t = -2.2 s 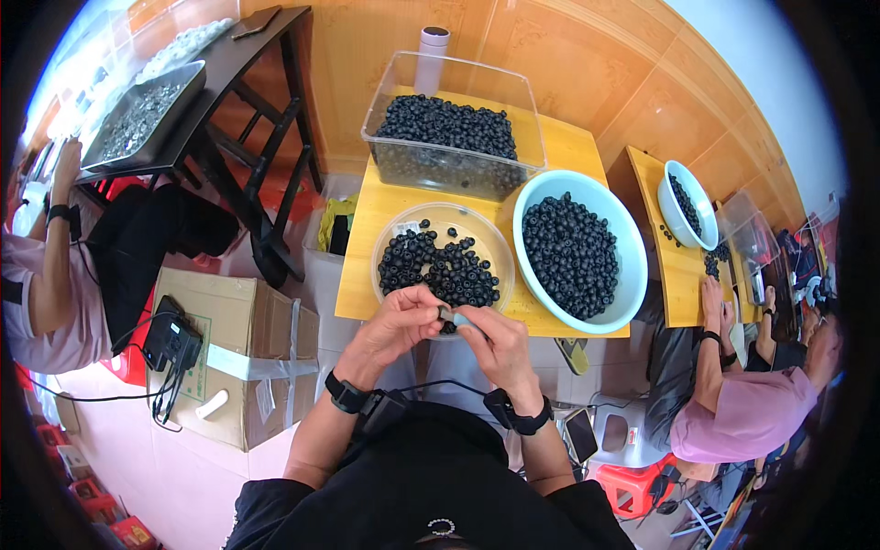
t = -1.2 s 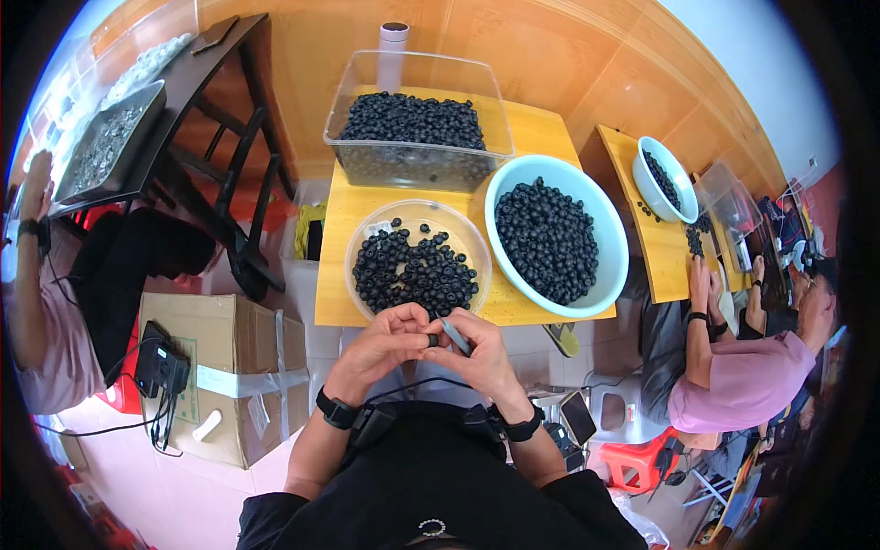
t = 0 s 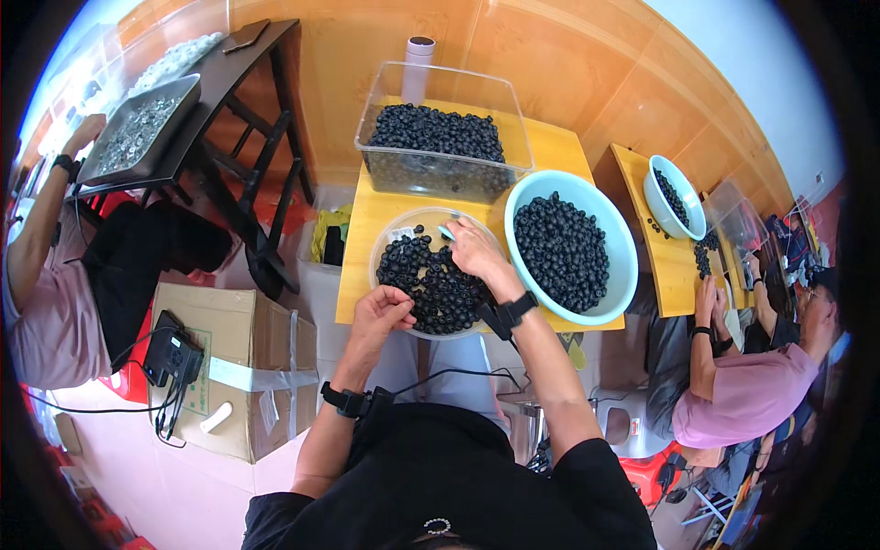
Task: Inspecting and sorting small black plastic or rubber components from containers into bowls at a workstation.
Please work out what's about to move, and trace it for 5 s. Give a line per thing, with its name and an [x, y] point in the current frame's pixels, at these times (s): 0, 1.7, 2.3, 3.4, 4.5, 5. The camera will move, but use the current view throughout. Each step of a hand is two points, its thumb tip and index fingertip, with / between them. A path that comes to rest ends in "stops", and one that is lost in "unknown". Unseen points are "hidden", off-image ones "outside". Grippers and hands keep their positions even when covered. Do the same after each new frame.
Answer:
small knife with light blue handle: [447, 232] [511, 326] [485, 317] [491, 296] [469, 334] [467, 333]
small black component: hidden hidden [451, 304] [450, 337] [451, 319] [447, 321]
left hand: [408, 302]/[406, 298] [436, 300]/[437, 291] [442, 305]/[447, 292] [438, 330]/[443, 321] [439, 319]/[441, 311] [435, 319]/[437, 313]
right hand: [455, 245]/[446, 227] [500, 334]/[492, 318] [487, 326]/[483, 309] [485, 306]/[490, 295] [463, 342]/[467, 324] [462, 339]/[463, 323]

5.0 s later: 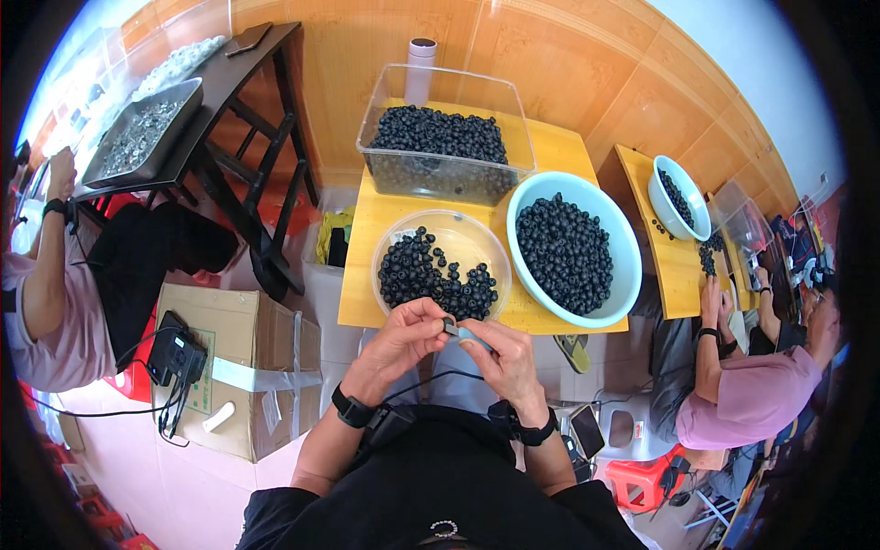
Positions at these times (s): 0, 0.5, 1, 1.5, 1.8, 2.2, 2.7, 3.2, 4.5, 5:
small knife with light blue handle: [467, 335] [482, 298] [461, 347] [562, 300] [556, 319] [532, 323] [521, 323] [475, 322] [478, 331] [498, 303]
small black component: [448, 323] [443, 341] [441, 340] hidden hidden hidden hidden hidden hidden hidden
small black component: hidden hidden hidden hidden hidden hidden [446, 293] [458, 321] [458, 320] [453, 326]
left hand: [436, 321]/[438, 315] [430, 332]/[432, 325] [441, 341]/[444, 324] [415, 315]/[417, 305] [421, 304]/[422, 291] [432, 307]/[439, 296] [435, 290]/[444, 285] [451, 319]/[447, 308] [447, 319]/[450, 310] [442, 332]/[446, 323]
right hand: [462, 341]/[464, 325] [474, 312]/[478, 300] [451, 352]/[453, 330] [552, 299]/[558, 285] [544, 315]/[549, 305] [524, 322]/[528, 312] [514, 322]/[516, 314] [454, 335]/[454, 317] [473, 337]/[476, 324] [497, 309]/[498, 302]

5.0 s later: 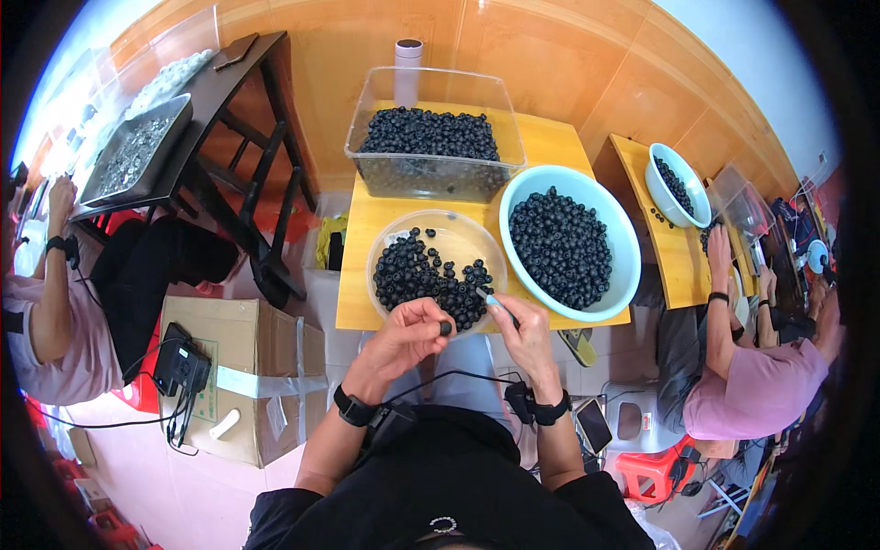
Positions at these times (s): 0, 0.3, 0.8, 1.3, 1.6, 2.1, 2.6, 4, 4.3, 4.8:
small knife with light blue handle: [492, 301] [473, 330] [463, 332] [473, 344] [496, 327] [586, 288] [589, 285] [594, 294] stops
small black component: [445, 327] [444, 320] [444, 322] [456, 343] [479, 322] hidden hidden hidden hidden hidden
left hand: [435, 333]/[439, 325] [434, 318]/[437, 310] [432, 322]/[435, 313] [445, 340]/[444, 321] [445, 338]/[448, 322] [255, 430]/[261, 421] [200, 418]/[230, 402] outside outside [450, 391]/[457, 374]
right hand: [492, 307]/[493, 301] [471, 336]/[472, 322] [461, 338]/[464, 325] [459, 347]/[458, 328] [482, 337]/[484, 316] [575, 278]/[575, 283] [577, 278]/[577, 284] stops

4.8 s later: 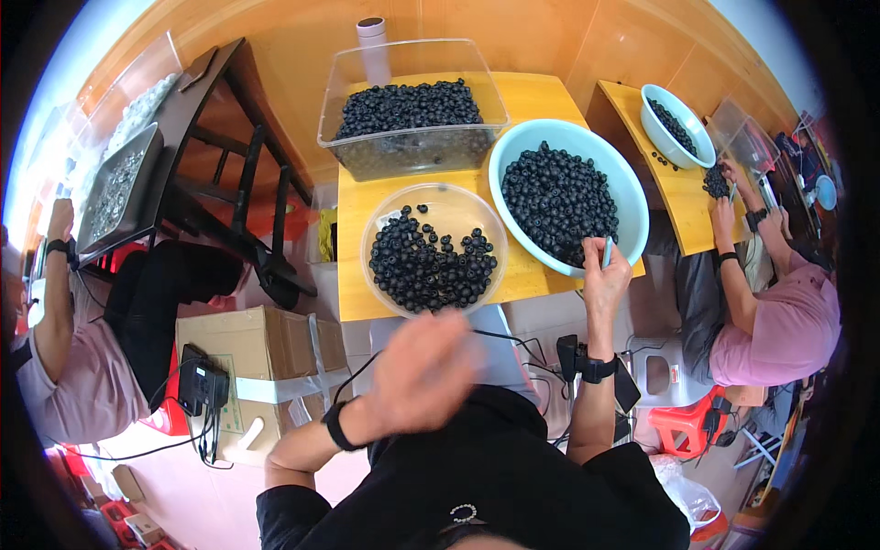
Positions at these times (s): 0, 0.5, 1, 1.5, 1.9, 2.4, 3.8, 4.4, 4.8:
small knife with light blue handle: [606, 253] [603, 254] [595, 256] [592, 251] [464, 305] [415, 313] [457, 313] [596, 212] [571, 253]
small black component: hidden hidden [396, 275] [417, 283] [417, 294] [391, 305] [441, 328] hidden hidden
left hand: [456, 374]/[460, 356] [402, 290]/[407, 278] [391, 276]/[397, 266] [412, 291]/[412, 272] [407, 301]/[411, 278] [380, 311]/[382, 295] [432, 330]/[432, 306] [412, 286]/[410, 278] [426, 262]/[424, 250]
right hand: [589, 240]/[590, 247] [591, 242]/[592, 252] [580, 245]/[582, 252] [573, 249]/[572, 247] [463, 316]/[459, 296] [419, 323]/[417, 302] [441, 329]/[437, 321] [564, 214]/[570, 196] [549, 256]/[547, 247]

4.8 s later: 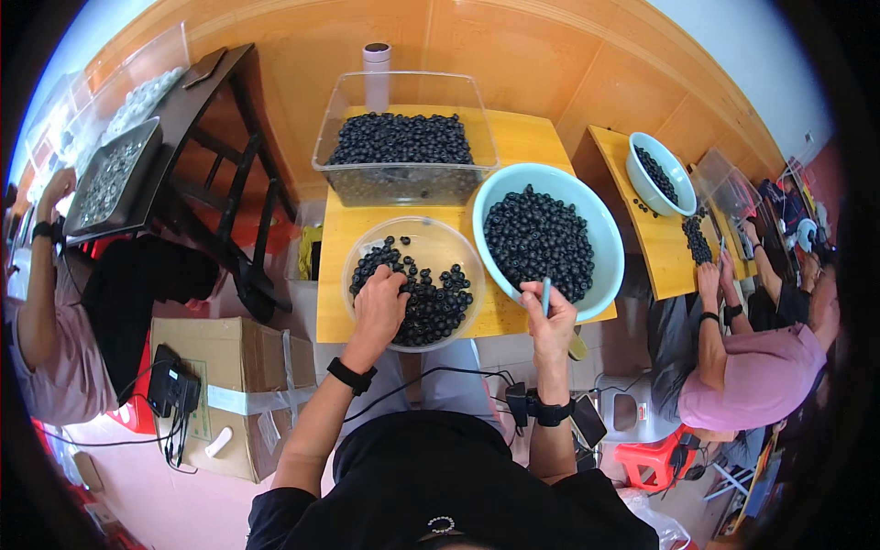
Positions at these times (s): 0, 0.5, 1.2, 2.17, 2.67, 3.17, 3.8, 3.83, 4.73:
small knife with light blue handle: [546, 294] [522, 315] [451, 337] [482, 307] [451, 339] [487, 321] [553, 281] [554, 283] [450, 329]
small black component: hidden [418, 292] [431, 323] [427, 344] [432, 347] hidden hidden hidden hidden
left hand: [404, 292]/[403, 281] [413, 298]/[411, 288] [420, 325]/[430, 308] [415, 339]/[419, 331] [424, 348]/[422, 336] [420, 340]/[419, 327] [429, 311]/[429, 299] [429, 311]/[430, 298] [417, 315]/[424, 305]
right hand: [524, 296]/[523, 287] [504, 313]/[502, 306] [445, 345]/[447, 325] [470, 312]/[473, 301] [431, 349]/[432, 341] [465, 331]/[468, 315] [528, 278]/[530, 268] [528, 279]/[529, 269] [448, 334]/[450, 322]

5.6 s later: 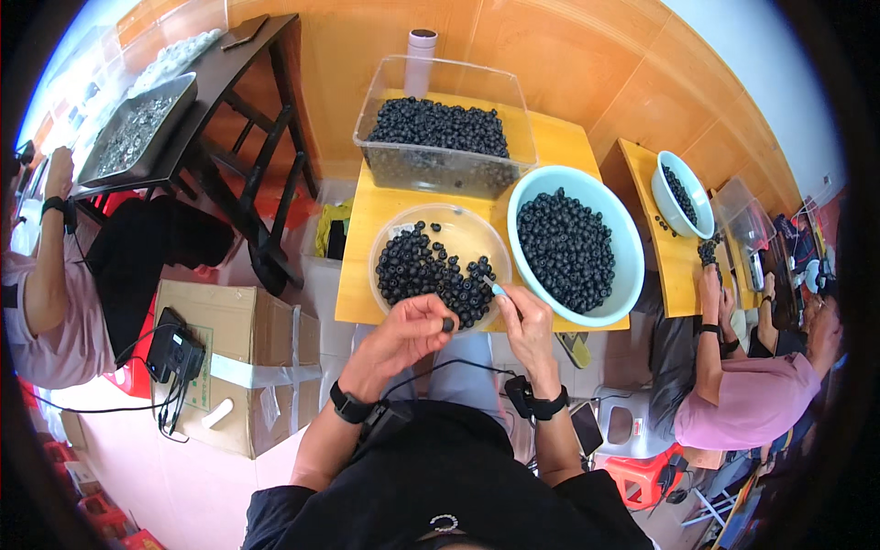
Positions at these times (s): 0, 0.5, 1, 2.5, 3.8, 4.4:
small knife with light blue handle: [498, 291] [469, 325] [535, 286] [459, 324] [471, 332] [575, 255]
small black component: hidden hidden hidden [444, 307] [448, 332] hidden
left hand: [438, 321]/[442, 315] [444, 334]/[445, 320] [430, 319]/[429, 304] [432, 308]/[441, 296] [438, 328]/[440, 313] [412, 306]/[415, 301]
right hand: [496, 297]/[498, 288] [449, 340]/[448, 329] [510, 295]/[515, 279] [454, 331]/[458, 321] [449, 344]/[452, 321] [551, 255]/[559, 234]

